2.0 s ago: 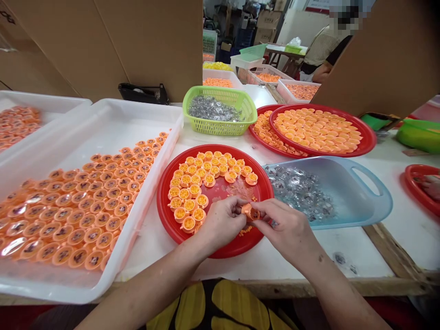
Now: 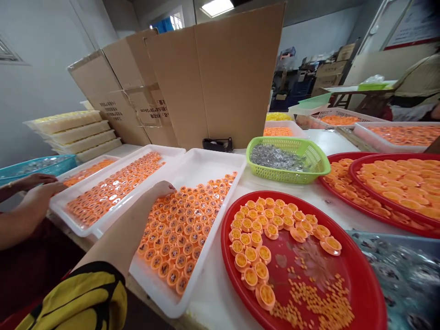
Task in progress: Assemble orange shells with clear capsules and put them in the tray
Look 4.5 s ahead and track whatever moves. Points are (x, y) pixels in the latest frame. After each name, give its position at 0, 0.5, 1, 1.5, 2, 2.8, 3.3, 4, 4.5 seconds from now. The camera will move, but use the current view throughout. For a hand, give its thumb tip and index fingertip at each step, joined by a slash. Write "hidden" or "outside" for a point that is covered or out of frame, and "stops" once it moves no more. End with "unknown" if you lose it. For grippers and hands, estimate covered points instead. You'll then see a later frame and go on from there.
orange shell: hidden hidden hidden (315, 260) (312, 267) (326, 282) (327, 283) (329, 294) (332, 297)
clear printed capsule: hidden hidden hidden outside outside (355, 291) (333, 285) (333, 295) (336, 298)
left hand: (177, 189)/(173, 192) (229, 195)/(228, 191) (303, 241)/(299, 233) (317, 269)/(321, 258) (319, 278)/(317, 266) (335, 301)/(330, 281) (336, 302)/(331, 281) (338, 316)/(333, 297) (332, 311)/(343, 298)

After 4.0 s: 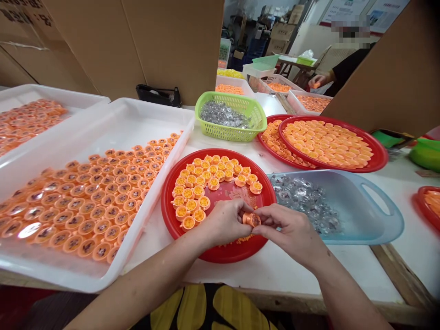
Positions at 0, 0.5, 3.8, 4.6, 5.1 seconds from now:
orange shell: (251, 219) (252, 220) (69, 161) hidden hidden
left hand: (254, 231)/(253, 220) (251, 229)/(259, 219) (72, 160)/(67, 154) (77, 158)/(70, 156) (74, 162)/(72, 160)

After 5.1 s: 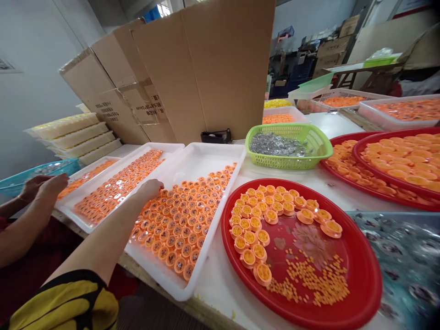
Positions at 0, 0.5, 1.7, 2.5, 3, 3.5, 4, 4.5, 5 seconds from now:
orange shell: (263, 237) (263, 237) (264, 240) (309, 252) (303, 248) (332, 276) (332, 265) (335, 272) (335, 268)
clear printed capsule: hidden hidden hidden outside outside (373, 289) (338, 267) (342, 274) (343, 270)
left hand: (163, 190)/(161, 188) (255, 232)/(248, 224) (267, 246)/(262, 236) (319, 265)/(318, 257) (314, 259)/(309, 249) (348, 299)/(335, 276) (336, 271)/(334, 256) (340, 271)/(339, 259) (342, 272)/(336, 255)

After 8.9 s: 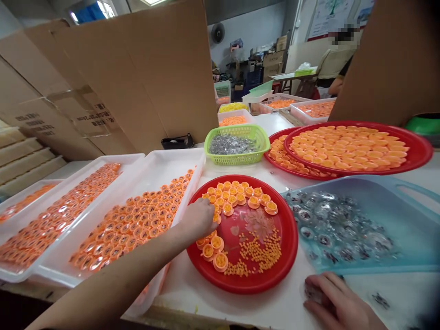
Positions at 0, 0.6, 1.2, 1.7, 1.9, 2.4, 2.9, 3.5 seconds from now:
orange shell: hidden (250, 223) (251, 224) (253, 228) (259, 232) (260, 232) (261, 234) (261, 236)
clear printed capsule: (313, 291) (310, 298) (314, 295) (320, 288) (310, 263) (262, 231) (264, 234) (264, 236)
left hand: (218, 221)/(211, 217) (251, 230)/(250, 221) (258, 233)/(255, 224) (263, 236)/(258, 224) (271, 242)/(265, 229) (257, 227)/(263, 222) (262, 229)/(262, 218) (261, 228)/(263, 227)
right hand: (309, 296)/(305, 289) (311, 301)/(308, 302) (311, 296)/(310, 292) (318, 293)/(313, 283) (311, 270)/(305, 256) (268, 237)/(256, 225) (265, 238)/(260, 231) (266, 243)/(260, 232)

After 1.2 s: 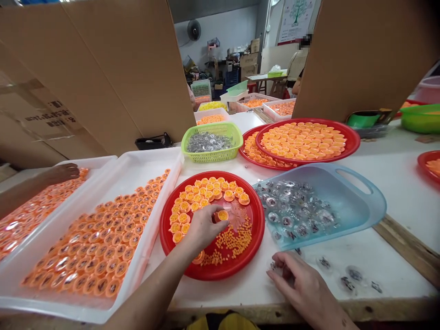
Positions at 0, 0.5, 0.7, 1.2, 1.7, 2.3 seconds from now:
orange shell: (223, 215) (225, 218) (229, 221) (229, 221) (231, 222) (230, 225)
clear printed capsule: (277, 269) (280, 262) (270, 241) (231, 220) (233, 222) (232, 224)
left hand: (229, 223)/(227, 214) (232, 225)/(229, 215) (238, 228)/(235, 218) (226, 217)/(234, 212) (231, 218)/(233, 209) (229, 217)/(233, 217)
right hand: (274, 269)/(274, 267) (278, 265)/(275, 258) (270, 247)/(266, 237) (236, 224)/(225, 215) (234, 226)/(229, 220) (234, 230)/(229, 221)

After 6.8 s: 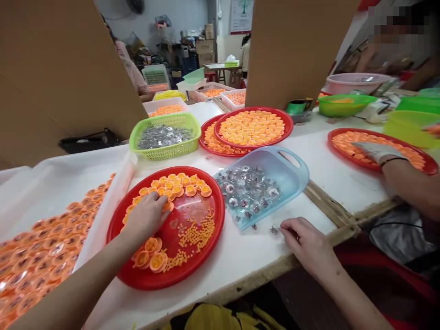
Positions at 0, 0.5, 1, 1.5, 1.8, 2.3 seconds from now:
orange shell: (168, 206) (186, 222) (198, 224) (187, 223) (187, 225) (190, 229)
clear printed capsule: (274, 231) (258, 231) (230, 225) (188, 221) (188, 224) (191, 228)
left hand: (168, 208)/(164, 207) (187, 225)/(188, 218) (198, 229)/(200, 219) (194, 230)/(195, 214) (193, 231)/(194, 218) (193, 234)/(200, 221)
right hand: (281, 229)/(280, 231) (255, 232)/(258, 233) (230, 232)/(231, 228) (191, 226)/(183, 217) (194, 227)/(182, 219) (197, 229)/(186, 223)

